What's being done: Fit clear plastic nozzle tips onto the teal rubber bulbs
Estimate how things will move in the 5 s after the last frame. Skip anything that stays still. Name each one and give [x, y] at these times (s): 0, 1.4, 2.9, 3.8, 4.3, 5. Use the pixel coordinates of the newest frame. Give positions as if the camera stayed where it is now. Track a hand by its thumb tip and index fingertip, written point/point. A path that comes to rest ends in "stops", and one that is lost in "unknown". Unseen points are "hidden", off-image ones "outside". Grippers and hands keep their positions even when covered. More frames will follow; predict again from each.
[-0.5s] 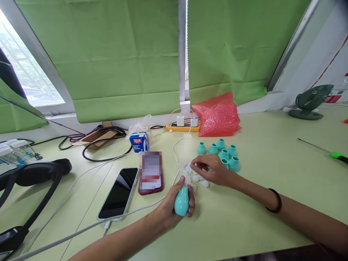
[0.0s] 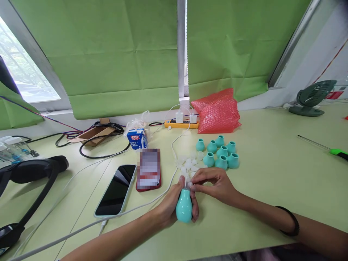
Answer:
teal rubber bulb: [184, 207] [185, 210] [198, 212] [190, 144] stops
teal rubber bulb: [209, 159] [209, 159] [209, 159] [209, 159] [209, 159] [213, 153]
pile of clear plastic nozzle parts: [190, 166] [190, 166] [190, 166] [190, 166] [194, 171] [199, 172]
left hand: [183, 175]/[192, 198] [182, 179]/[191, 197] [208, 223]/[209, 205] [192, 143]/[190, 137] [197, 177]/[192, 159] [204, 175]/[192, 153]
right hand: [192, 188]/[190, 185] [200, 171]/[200, 174] [195, 166]/[205, 171] [200, 167]/[196, 163] [202, 181]/[192, 170] [203, 174]/[192, 162]

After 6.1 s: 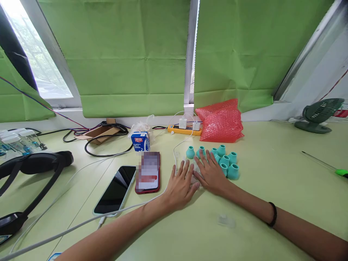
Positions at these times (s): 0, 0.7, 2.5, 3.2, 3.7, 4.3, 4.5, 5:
teal rubber bulb: [201, 152] [201, 152] [198, 143] [205, 150] stops
left hand: [200, 187]/[196, 166] [209, 215]/[212, 208] [204, 209]/[213, 198] [202, 209]/[208, 195] [194, 198]/[200, 191] [193, 192]/[202, 182] [194, 192]/[199, 186] [200, 202]/[198, 194]
right hand: [194, 173]/[193, 159] [191, 168]/[184, 163] [201, 146]/[194, 143] [196, 143]/[188, 134] [204, 181]/[196, 176] [206, 180]/[199, 177] [208, 187]/[203, 184] [204, 189]/[199, 188]

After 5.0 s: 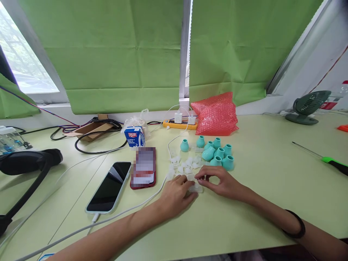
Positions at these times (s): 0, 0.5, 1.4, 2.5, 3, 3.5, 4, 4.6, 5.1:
teal rubber bulb: [228, 163] [228, 163] [228, 163] [228, 163] [229, 162] [229, 162] [201, 179] [201, 186] [200, 190]
clear plastic nozzle: [195, 187] [192, 186] [191, 186] [192, 185] [193, 188] [185, 180] [181, 178] [187, 183] [187, 187]
left hand: [195, 194]/[194, 187] [194, 192]/[193, 184] [193, 190]/[191, 184] [198, 187]/[196, 181] [197, 194]/[195, 185] [187, 185]/[187, 175] [187, 181]/[181, 177] [190, 186]/[190, 183] [189, 192]/[190, 188]
right hand: [200, 181]/[195, 180] [199, 186]/[192, 182] [199, 187]/[195, 186] [199, 188]/[196, 184] [215, 177]/[214, 162] [224, 164]/[225, 159] [195, 182]/[191, 176] [198, 184]/[195, 184] [197, 200]/[195, 198]

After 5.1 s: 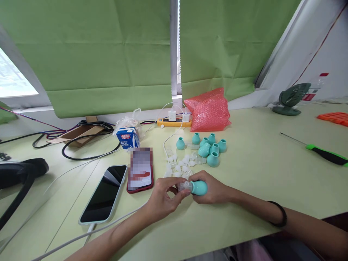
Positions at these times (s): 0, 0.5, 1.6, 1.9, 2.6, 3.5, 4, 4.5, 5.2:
teal rubber bulb: [199, 188] [192, 191] [170, 189] [173, 191] [179, 200] [184, 205] [240, 151] [236, 154] [236, 154]
clear plastic nozzle: [186, 186] [178, 180] [177, 178] [184, 183] [188, 193] [193, 195] [243, 144] [240, 147] [241, 146]
translucent white nozzle tip: hidden hidden [206, 222] [193, 181] [195, 188] [198, 189] [245, 139] [242, 142] [243, 141]
left hand: [189, 192]/[189, 187] [185, 182]/[181, 182] [179, 183]/[180, 182] [186, 188]/[184, 181] [190, 197]/[191, 188] [192, 204]/[193, 183] [184, 189]/[187, 180] [185, 189]/[185, 184] [173, 182]/[174, 178]
right hand: [197, 199]/[195, 197] [190, 196]/[180, 182] [207, 226]/[210, 221] [192, 187]/[194, 181] [199, 196]/[192, 187] [199, 192]/[199, 188] [242, 136]/[245, 139] [239, 138]/[243, 140] [185, 194]/[180, 184]

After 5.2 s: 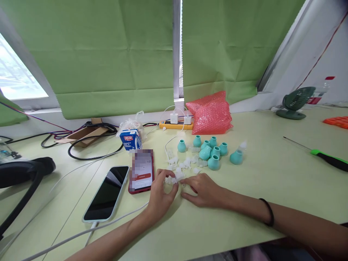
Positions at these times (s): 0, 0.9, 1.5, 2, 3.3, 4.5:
clear plastic nozzle: [171, 181] [180, 186] [180, 186] [179, 185] [179, 187] [181, 190]
left hand: [174, 183]/[175, 180] [183, 190]/[184, 183] [184, 189]/[185, 182] [184, 188]/[184, 182] [183, 190]/[185, 184] [188, 195]/[185, 188]
right hand: [185, 196]/[181, 186] [191, 183]/[185, 180] [189, 188]/[181, 185] [188, 188]/[181, 184] [188, 191]/[183, 194] [188, 193]/[184, 186]

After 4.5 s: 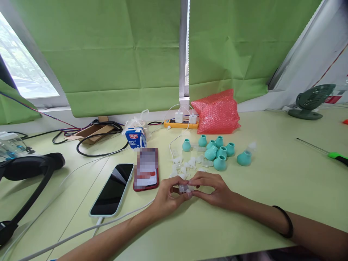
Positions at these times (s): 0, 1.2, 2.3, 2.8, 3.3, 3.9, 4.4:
teal rubber bulb: [187, 145] [186, 145] [200, 179] [196, 197] [196, 200] [196, 206] [208, 174]
clear plastic nozzle: [186, 189] [182, 186] [181, 181] [181, 194] [182, 198] [186, 205] [198, 169]
left hand: [193, 195]/[190, 188] [192, 192]/[186, 185] [179, 178]/[178, 194] [175, 177]/[175, 197] [179, 184]/[177, 205] [187, 196]/[183, 215] [179, 175]/[180, 168]
right hand: [193, 193]/[188, 186] [186, 149]/[186, 137] [195, 184]/[191, 176] [199, 195]/[189, 192] [193, 201]/[188, 197] [193, 230]/[187, 212] [197, 175]/[197, 175]

